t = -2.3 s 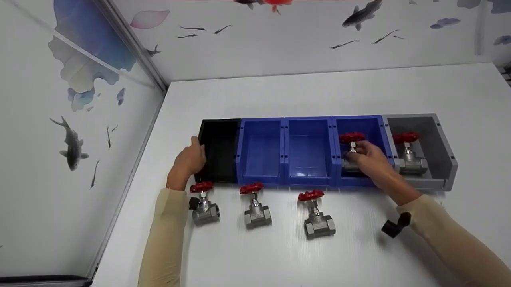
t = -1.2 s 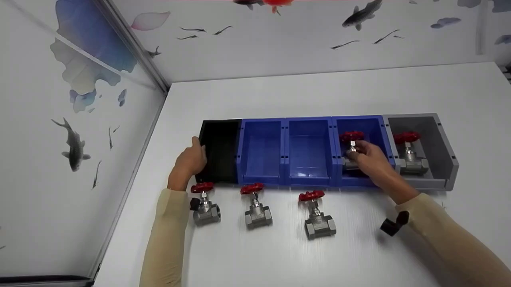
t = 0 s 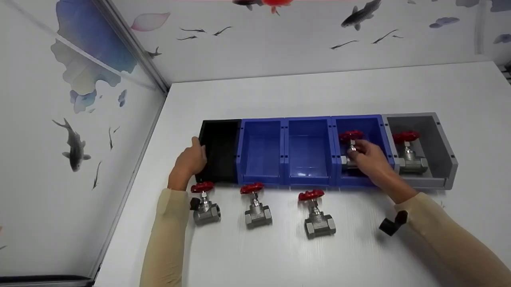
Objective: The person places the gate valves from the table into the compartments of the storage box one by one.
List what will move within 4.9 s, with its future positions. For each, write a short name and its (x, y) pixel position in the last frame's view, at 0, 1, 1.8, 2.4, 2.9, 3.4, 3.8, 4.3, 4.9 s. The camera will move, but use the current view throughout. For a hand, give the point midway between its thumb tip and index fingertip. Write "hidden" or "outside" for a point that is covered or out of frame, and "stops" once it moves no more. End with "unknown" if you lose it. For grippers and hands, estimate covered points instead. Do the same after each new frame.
right hand: (354, 147) (355, 147) (355, 147) (354, 147) (354, 151) (352, 156) (346, 166) (347, 170) (338, 188)

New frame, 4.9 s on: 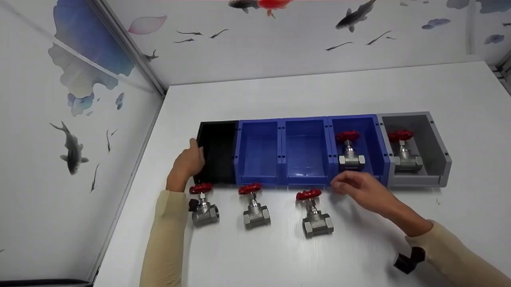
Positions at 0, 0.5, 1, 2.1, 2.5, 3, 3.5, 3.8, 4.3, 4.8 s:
right hand: (335, 186) (330, 198) (326, 202) (314, 210) stops

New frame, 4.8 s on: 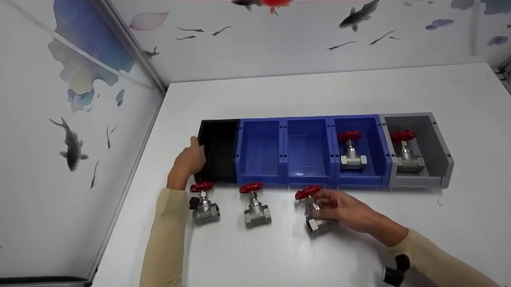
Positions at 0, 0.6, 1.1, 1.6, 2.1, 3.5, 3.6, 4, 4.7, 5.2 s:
steel gate valve with red handwheel: (315, 210) (314, 207) (314, 204) (316, 193) (315, 184) (311, 163) (310, 163) (307, 161) (304, 156) (305, 155)
right hand: (314, 208) (312, 204) (312, 202) (316, 193) (313, 185) (311, 164) (310, 163) (309, 160) (306, 155) (307, 154)

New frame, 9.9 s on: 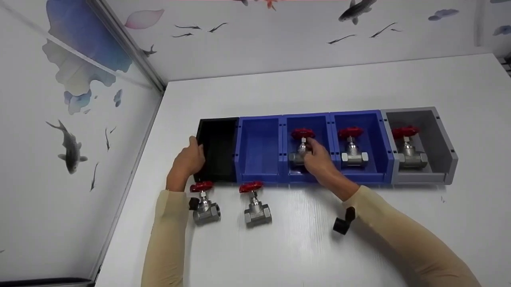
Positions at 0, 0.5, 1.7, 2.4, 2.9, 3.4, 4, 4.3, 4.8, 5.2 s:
right hand: (308, 145) (308, 146) (307, 145) (306, 144) (306, 144) (306, 145) (304, 149) (303, 152) (302, 161) (321, 161)

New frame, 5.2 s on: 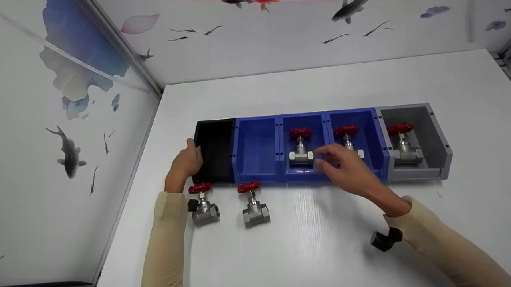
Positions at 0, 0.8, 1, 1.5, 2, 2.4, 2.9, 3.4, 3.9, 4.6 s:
left hand: (203, 148) (203, 148) (203, 148) (203, 148) (203, 148) (203, 148) (203, 148) (203, 149) (201, 152) (207, 160)
right hand: (317, 160) (391, 136) (410, 132) (443, 125) (439, 135) (437, 140) stops

